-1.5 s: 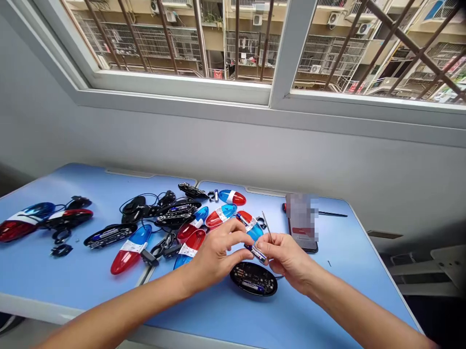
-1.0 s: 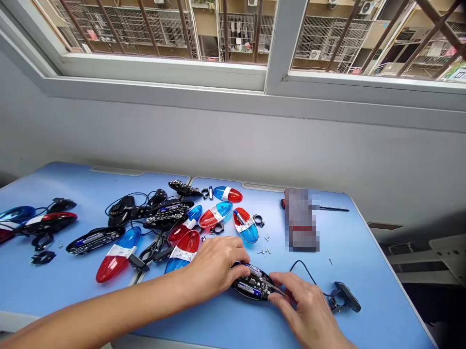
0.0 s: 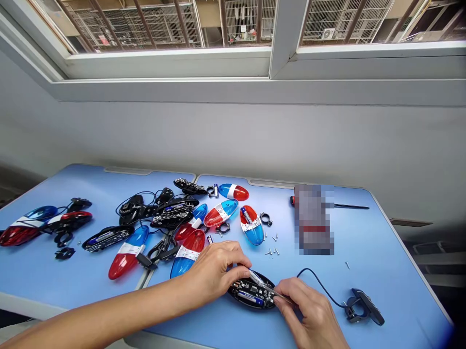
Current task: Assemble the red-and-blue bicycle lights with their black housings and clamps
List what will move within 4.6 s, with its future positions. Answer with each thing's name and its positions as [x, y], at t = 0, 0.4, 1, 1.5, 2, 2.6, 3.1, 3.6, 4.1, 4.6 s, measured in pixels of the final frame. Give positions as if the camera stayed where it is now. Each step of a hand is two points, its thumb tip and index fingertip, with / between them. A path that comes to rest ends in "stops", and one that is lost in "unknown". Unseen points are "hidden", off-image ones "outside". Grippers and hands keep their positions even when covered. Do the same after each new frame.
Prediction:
black oval light housing: [252, 290] [249, 296] [249, 300] [250, 297] [256, 300] [260, 302] [257, 292] [258, 291] [260, 287] [260, 287]
small red-handled screwdriver: [282, 298] [283, 303] [290, 308] [253, 274] [255, 291] [259, 262] [428, 337] [380, 318] [415, 332] [290, 254]
black wired switch with clamp: [364, 307] [364, 307] [364, 307] [364, 307] [364, 307] [364, 307] [364, 307] [358, 312] [358, 320] [358, 320]
blue-and-silver battery: [256, 277] [252, 282] [250, 287] hidden hidden [254, 288] [261, 282] stops
left hand: [247, 269]/[252, 271] [243, 278]/[245, 281] [241, 317]/[248, 275] [245, 319]/[242, 276] [245, 308]/[248, 273] [246, 308]/[251, 284] [243, 307]/[252, 277] [248, 308]/[253, 275] [235, 264]/[247, 252] [239, 214]/[249, 219]
right hand: [281, 296]/[276, 302] [278, 298]/[274, 307] [282, 303]/[278, 306] [250, 280]/[242, 273] [258, 280]/[253, 290] [256, 283]/[258, 273] [387, 332]/[375, 302] [366, 322]/[356, 290] [385, 322]/[373, 286] [287, 253]/[275, 241]

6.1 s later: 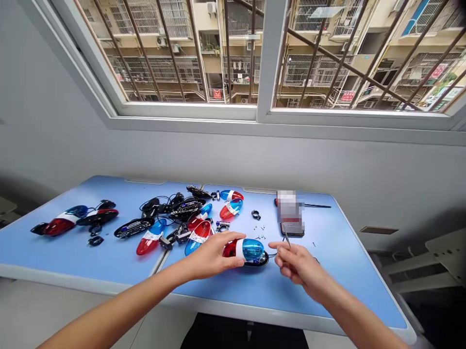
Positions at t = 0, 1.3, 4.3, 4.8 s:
red-and-blue light cover: [243, 250] [236, 243] hidden [261, 249]
small red-handled screwdriver: [288, 243] [277, 251] [326, 231] hidden
left hand: [245, 262]/[249, 240] [233, 247]/[243, 226] unknown
right hand: [272, 247]/[269, 248] [269, 255]/[263, 245] [298, 224]/[290, 230] [270, 253]/[264, 242]

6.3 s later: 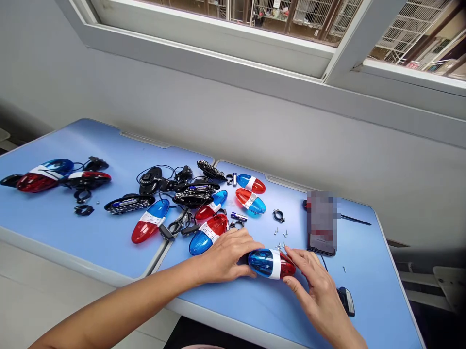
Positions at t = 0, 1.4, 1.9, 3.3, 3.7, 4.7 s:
black oval light housing: [262, 265] [273, 269] [267, 271] [266, 283] [270, 277] [269, 278]
small red-handled screwdriver: hidden [294, 273] [317, 279] [349, 248] [352, 258] [359, 274]
black wired switch with clamp: [346, 302] [346, 302] [346, 302] [338, 249] [287, 201] [287, 218]
left hand: [259, 276]/[265, 251] [271, 281]/[280, 258] [276, 260]/[275, 283] [268, 275]/[280, 271] [272, 296]/[285, 275] [270, 293]/[283, 272]
right hand: [287, 275]/[283, 248] [288, 283]/[285, 254] [308, 282]/[294, 263] [338, 252]/[331, 234] [280, 199]/[280, 193] [351, 272]/[344, 268]

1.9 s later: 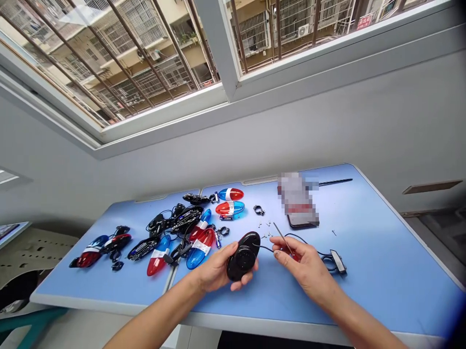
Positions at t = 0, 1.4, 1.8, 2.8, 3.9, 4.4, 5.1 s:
black oval light housing: [243, 256] [250, 268] [253, 262] [254, 263] [254, 262] [257, 264] [258, 264]
small red-handled screwdriver: [287, 245] [296, 205] [313, 213] [345, 228] [290, 255] [294, 254] [282, 269]
black wired switch with clamp: [334, 263] [283, 209] [253, 193] [252, 207] stops
small screw: [334, 232] hidden hidden [337, 234] [280, 265] [282, 262] [276, 259]
left hand: [239, 240]/[255, 264] [243, 258]/[257, 252] [252, 276]/[262, 254] [252, 274]/[262, 252] [252, 274]/[255, 238] [255, 273]/[257, 246] [256, 275]/[258, 252]
right hand: [274, 249]/[267, 241] [289, 212]/[283, 200] [250, 194]/[251, 189] [335, 229]/[334, 229] [273, 256]/[279, 254] [276, 255]/[282, 255] [282, 256]/[269, 256]

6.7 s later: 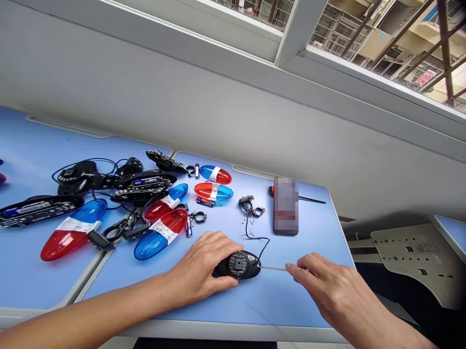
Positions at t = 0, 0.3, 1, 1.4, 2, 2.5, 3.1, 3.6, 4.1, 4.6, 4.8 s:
small red-handled screwdriver: [282, 269] [281, 269] [283, 268] [285, 269] [282, 273] [282, 275] [277, 283] [283, 275] [287, 277] [286, 271] [286, 272]
right hand: [316, 270]/[292, 273] [316, 278]/[290, 276] [300, 273]/[295, 276] [294, 269]/[301, 274] [296, 277]/[299, 282] [285, 281]/[302, 284] [286, 295]/[292, 295] [286, 279]/[284, 285] [284, 273]/[292, 287] [271, 281]/[278, 271] [272, 272]/[278, 270]

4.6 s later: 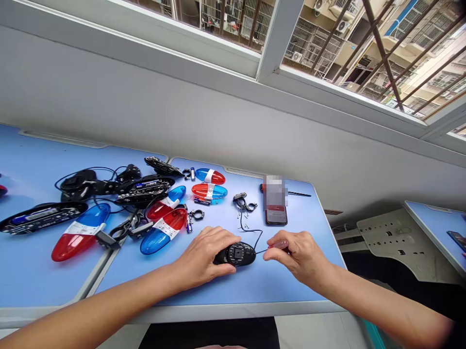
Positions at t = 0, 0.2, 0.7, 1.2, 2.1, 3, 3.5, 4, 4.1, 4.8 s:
black oval light housing: [234, 255] [234, 254] [235, 254] [235, 254] [239, 256] [246, 252] [243, 250] stops
small red-handled screwdriver: [275, 247] [275, 248] [277, 254] [278, 251] [259, 242] [261, 234] [257, 232] [256, 234] [256, 235] [260, 237]
small silver screw: hidden hidden hidden hidden hidden [243, 223] [230, 244] [228, 249] stops
left hand: [236, 267]/[242, 245] [235, 267]/[241, 244] [234, 268]/[241, 243] [234, 268]/[242, 244] [234, 236]/[238, 238] [242, 222]/[243, 225] [232, 241]/[230, 249] [229, 248]/[231, 252] [228, 250]/[230, 253] [229, 266]/[233, 241]
right hand: [263, 254]/[269, 250] [263, 247]/[269, 249] [269, 255]/[271, 257] [269, 242]/[280, 259] [245, 271]/[249, 253] [255, 257]/[254, 249] [253, 255]/[251, 247] [253, 256]/[251, 249] [253, 256]/[250, 249] [253, 255]/[250, 243]

